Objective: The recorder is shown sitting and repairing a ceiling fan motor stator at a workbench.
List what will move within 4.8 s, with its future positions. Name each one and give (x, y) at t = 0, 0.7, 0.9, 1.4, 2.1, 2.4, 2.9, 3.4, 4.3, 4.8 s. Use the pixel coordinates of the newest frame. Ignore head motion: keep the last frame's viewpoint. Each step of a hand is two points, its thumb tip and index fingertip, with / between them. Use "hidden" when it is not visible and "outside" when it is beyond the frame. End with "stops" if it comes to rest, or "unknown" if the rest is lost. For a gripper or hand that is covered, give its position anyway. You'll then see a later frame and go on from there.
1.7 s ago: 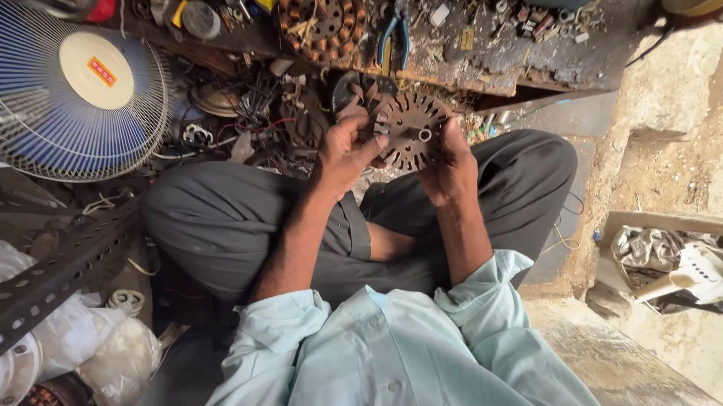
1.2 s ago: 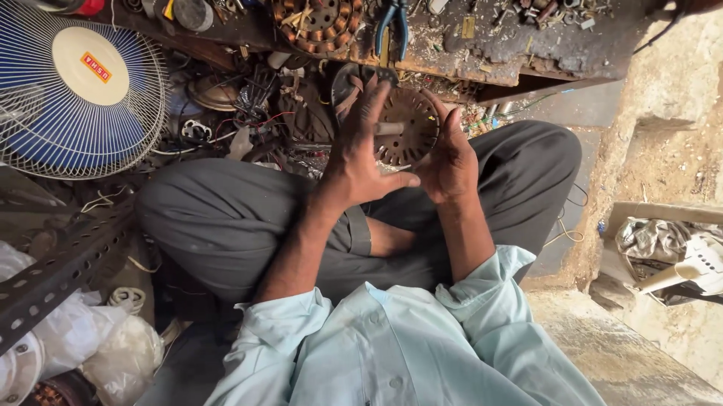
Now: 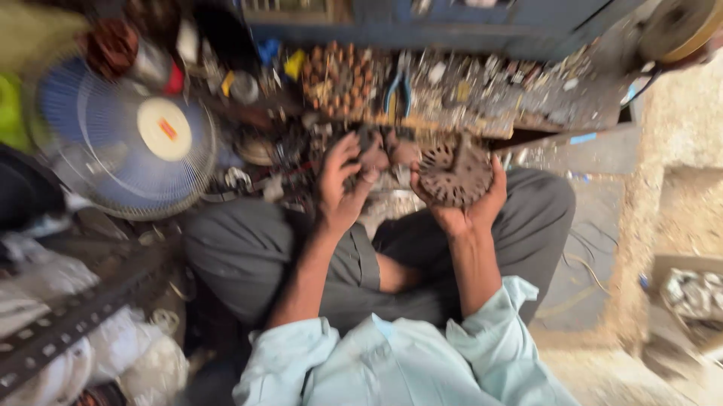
slotted metal fan stator with shaft: (454, 173) (485, 178) (478, 175) (449, 176) (442, 175) (436, 183) (410, 206) (439, 164) (440, 168) (437, 171)
small yellow screwdriver: hidden outside outside (385, 202) (388, 188) (390, 200) (347, 208) (387, 201) (407, 178) (399, 175)
left hand: (381, 178)/(353, 135) outside outside (373, 216)/(372, 192) (374, 204)/(382, 187) (380, 211)/(383, 189) (344, 208)/(337, 198) (380, 220)/(373, 202) (407, 193)/(398, 177) (398, 184)/(390, 185)
right hand: (494, 157)/(448, 142) (540, 167)/(487, 133) (535, 163)/(475, 129) (501, 147)/(421, 138) (486, 149)/(419, 142) (488, 151)/(435, 141) (475, 160)/(437, 157) (487, 146)/(427, 131) (482, 145)/(441, 132) (479, 152)/(439, 135)

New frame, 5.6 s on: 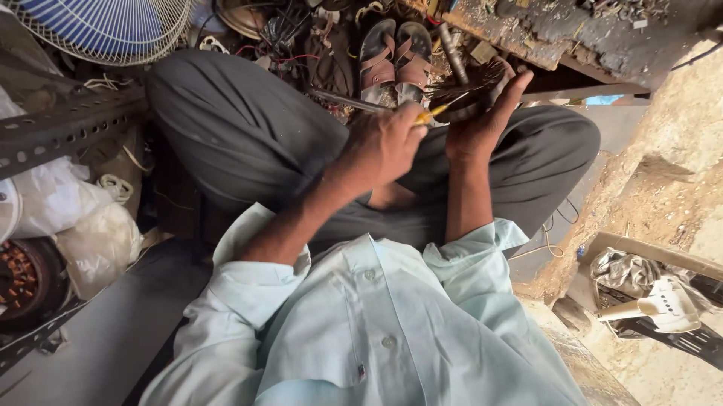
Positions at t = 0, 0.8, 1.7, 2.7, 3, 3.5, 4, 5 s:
slotted metal fan stator with shaft: (471, 94) (470, 89) (485, 104) (489, 94) (495, 97) (479, 96) (490, 87) (470, 100)
small yellow screwdriver: (432, 113) (445, 105) (484, 124) (465, 116) (467, 82) (471, 10) (436, 110) (444, 111)
left hand: (425, 129)/(415, 117) (439, 117)/(420, 114) (476, 144)/(461, 135) (470, 124)/(452, 131) (435, 95)/(419, 102) (498, 50)/(471, 32) (430, 113)/(415, 110) (447, 117)/(424, 119)
right hand: (523, 80)/(484, 64) (531, 78)/(491, 54) (540, 99)/(511, 84) (529, 88)/(529, 63) (549, 84)/(525, 59) (564, 84)/(494, 43) (554, 76)/(474, 50) (524, 73)/(484, 51)

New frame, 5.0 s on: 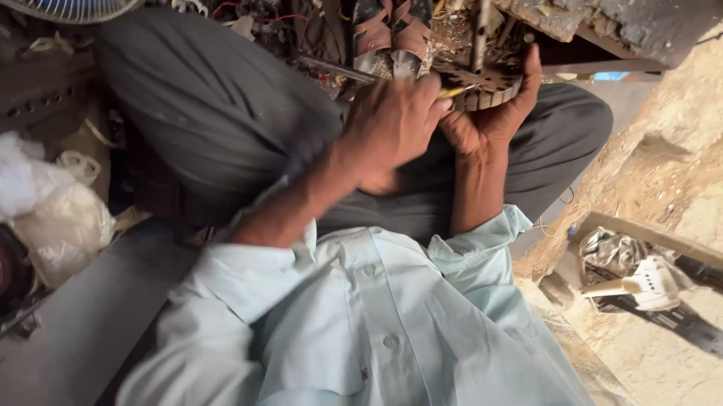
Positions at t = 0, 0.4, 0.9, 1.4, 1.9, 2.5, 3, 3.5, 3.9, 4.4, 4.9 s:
slotted metal fan stator with shaft: (477, 81) (481, 85) (481, 92) (511, 42) (488, 81) (462, 81) (478, 76) (502, 81) (511, 80) (488, 67) (491, 71)
small yellow screwdriver: (448, 92) (455, 96) (461, 100) (448, 103) (434, 105) (393, 103) (420, 122) (463, 100) (495, 84) (475, 98) (465, 108)
left hand: (451, 100)/(426, 101) (459, 108)/(429, 107) (462, 100)/(439, 96) (521, 82)/(507, 85) (455, 115)/(427, 111) (422, 113)/(405, 112) (441, 113)/(423, 125) (487, 111)/(469, 67) (492, 103)/(473, 65) (486, 116)/(455, 104) (471, 119)/(442, 117)
right hand: (540, 53)/(496, 24) (549, 49)/(498, 25) (537, 57)/(494, 32) (552, 60)/(516, 44) (560, 54)/(512, 29) (531, 52)/(481, 25) (547, 56)/(514, 30) (543, 59)/(507, 34) (548, 54)/(506, 26) (554, 50)/(517, 19) (560, 65)/(537, 27)

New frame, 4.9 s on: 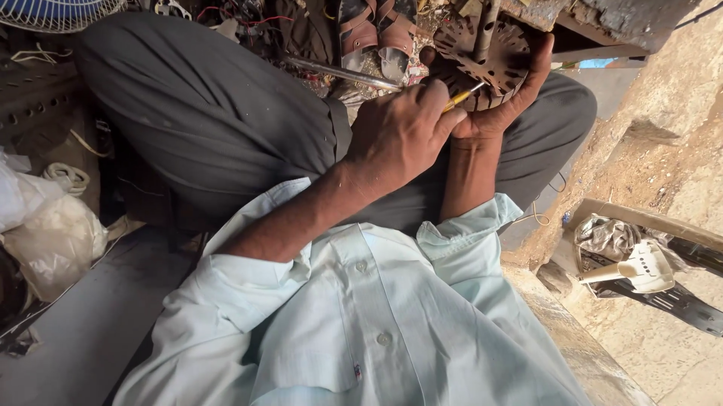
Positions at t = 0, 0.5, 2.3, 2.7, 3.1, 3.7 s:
slotted metal fan stator with shaft: (480, 62) (482, 67) (461, 58) (512, 48) (463, 76) outside
small yellow screwdriver: (455, 100) (454, 95) hidden (504, 62) (332, 81) (589, 137)
right hand: (549, 55)/(526, 16) (545, 48)/(512, 14) (531, 34)/(491, 6) (553, 51)/(521, 12) (534, 61)/(485, 33) outside

